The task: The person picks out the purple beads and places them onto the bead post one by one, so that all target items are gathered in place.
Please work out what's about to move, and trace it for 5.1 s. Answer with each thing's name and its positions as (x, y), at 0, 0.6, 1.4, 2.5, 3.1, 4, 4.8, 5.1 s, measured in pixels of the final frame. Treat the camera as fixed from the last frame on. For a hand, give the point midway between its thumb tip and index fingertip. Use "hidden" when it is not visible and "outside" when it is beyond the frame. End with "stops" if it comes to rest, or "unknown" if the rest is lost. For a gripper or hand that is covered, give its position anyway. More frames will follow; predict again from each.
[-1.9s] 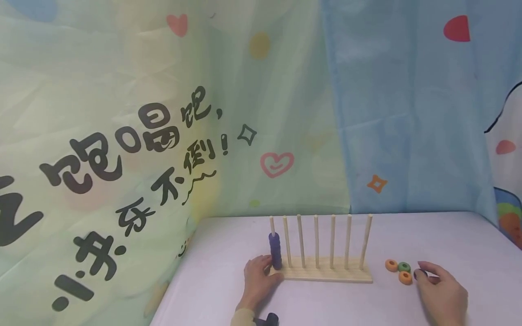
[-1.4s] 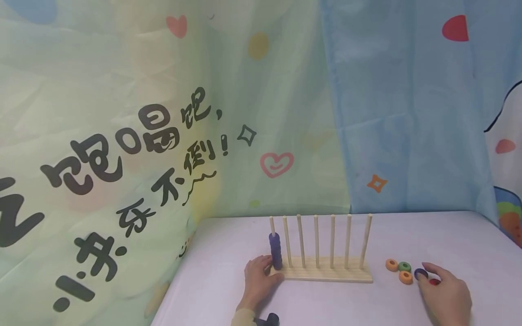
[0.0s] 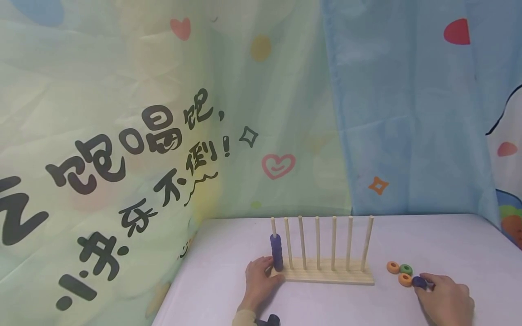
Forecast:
purple bead: (419, 283) (420, 277) (406, 270) (369, 276) (348, 285) (332, 292) (320, 283) (315, 277)
right hand: (422, 281) (421, 276) (406, 264) (370, 273) (350, 282) (334, 288) (322, 279) (317, 274)

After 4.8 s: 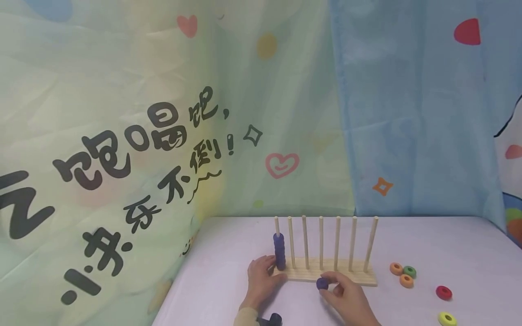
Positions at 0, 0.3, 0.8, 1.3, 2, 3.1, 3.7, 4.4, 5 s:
purple bead: (322, 283) (317, 277) (311, 268) (304, 253) (293, 239) (279, 212) (276, 215) (277, 218) (277, 231)
right hand: (325, 279) (320, 274) (313, 264) (307, 250) (298, 237) (284, 211) (282, 213) (282, 217) (290, 218)

